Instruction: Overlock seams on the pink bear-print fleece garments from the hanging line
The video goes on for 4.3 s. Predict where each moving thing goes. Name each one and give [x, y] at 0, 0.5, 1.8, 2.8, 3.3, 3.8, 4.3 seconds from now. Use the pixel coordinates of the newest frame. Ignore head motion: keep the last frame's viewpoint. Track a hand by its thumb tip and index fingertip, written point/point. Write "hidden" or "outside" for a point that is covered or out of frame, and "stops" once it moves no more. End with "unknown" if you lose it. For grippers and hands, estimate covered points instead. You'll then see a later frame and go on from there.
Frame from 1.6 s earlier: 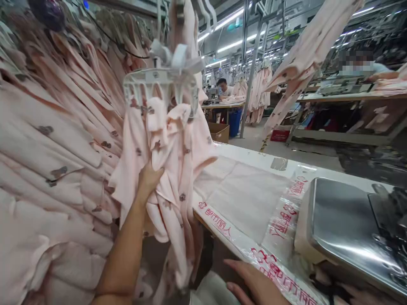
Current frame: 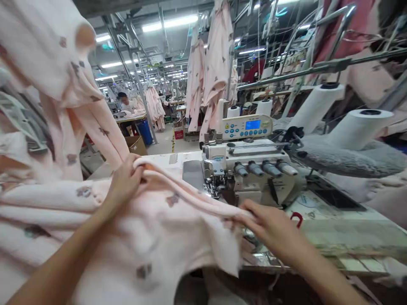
pink bear-print fleece garment: [124, 233] [126, 219] [141, 217] [145, 212] [152, 212] [145, 222] [137, 219]
left hand: [150, 172]/[150, 168] [212, 202]/[211, 206] [208, 190]/[208, 193] [221, 210]/[223, 200] [220, 241]/[224, 224] [222, 247]/[229, 240] [201, 189]/[199, 185]
right hand: [240, 219]/[244, 228] [224, 200]/[223, 210] [224, 217]/[221, 218] [223, 218]/[216, 228] [221, 231]/[218, 227] [227, 243]/[224, 255] [237, 241]/[230, 239]

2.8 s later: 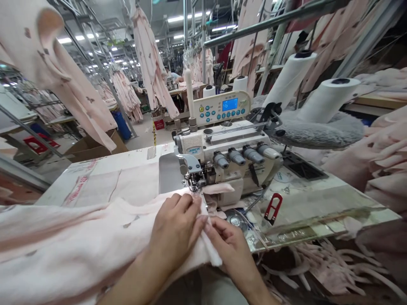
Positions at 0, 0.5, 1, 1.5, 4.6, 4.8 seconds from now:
pink bear-print fleece garment: [99, 241] [110, 238] [97, 257] [89, 252] hidden hidden
left hand: [200, 212]/[202, 198] [202, 248]/[205, 227] [203, 259]/[210, 251] [177, 189]/[175, 184] outside outside
right hand: [203, 222]/[198, 231] [202, 238]/[199, 231] [209, 252]/[207, 263] [221, 245]/[212, 245] outside outside

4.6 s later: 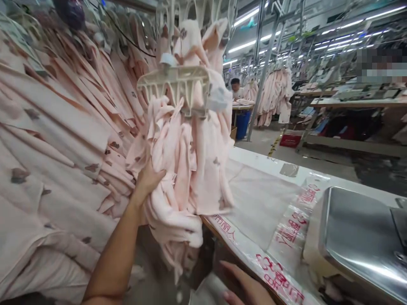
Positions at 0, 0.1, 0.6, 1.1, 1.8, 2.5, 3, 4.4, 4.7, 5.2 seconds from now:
pink bear-print fleece garment: [175, 178] [180, 179] [202, 198] [228, 202] [239, 208] [245, 212] [240, 211] [214, 195] stops
left hand: [164, 169]/[159, 156] [168, 170]/[161, 157] [299, 195]/[298, 189] unknown
right hand: [225, 288]/[220, 262] [207, 268]/[209, 239] [287, 272]/[286, 233] outside outside outside outside outside outside/[378, 289] [359, 294]/[344, 294]

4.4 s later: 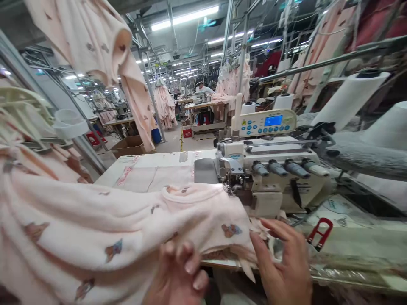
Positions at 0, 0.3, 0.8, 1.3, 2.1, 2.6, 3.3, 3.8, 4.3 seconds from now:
left hand: [173, 258]/[191, 260] [193, 239]/[193, 240] [207, 249]/[189, 281] [206, 249]/[191, 284] [205, 260]/[236, 259] [204, 266]/[237, 261] [205, 272]/[240, 266] [210, 277]/[238, 266] [212, 280]/[241, 279]
right hand: [253, 233]/[257, 220] [203, 248]/[194, 231] [195, 239]/[194, 244] [197, 237]/[199, 254] [230, 277]/[218, 261] [228, 278]/[224, 259] [234, 280]/[238, 278] [235, 280]/[239, 274] [241, 291]/[247, 276]

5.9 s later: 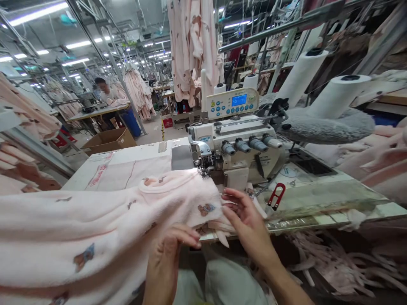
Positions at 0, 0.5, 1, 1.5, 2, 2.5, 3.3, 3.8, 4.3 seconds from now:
pink bear-print fleece garment: [102, 233] [114, 231] [114, 229] [109, 227] [122, 213] [124, 210] [79, 246] [83, 240] [10, 249]
pile of pink fabric trimmings: hidden hidden hidden hidden hidden [220, 214] [220, 214] [220, 214] [207, 221]
left hand: [176, 234]/[195, 243] [208, 223]/[214, 209] [208, 228]/[218, 220] [198, 193]/[198, 183] [187, 171]/[187, 170] [185, 156]/[184, 152] [187, 216]/[185, 219] [181, 195]/[184, 203] [94, 262]/[96, 245]
right hand: [223, 206]/[224, 194] [217, 218]/[224, 213] [218, 221]/[218, 204] [226, 221]/[216, 220] [224, 208]/[217, 206] [214, 180]/[211, 182] [204, 199]/[202, 218] [236, 215]/[235, 200] [226, 230]/[231, 200]

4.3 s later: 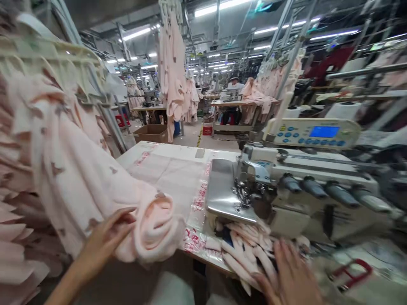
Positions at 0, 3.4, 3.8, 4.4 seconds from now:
pink bear-print fleece garment: hidden [86, 195] [93, 208] [147, 218]
left hand: [135, 225]/[137, 212] [114, 269]/[115, 256] [160, 204]/[178, 188] [167, 148]/[165, 153]

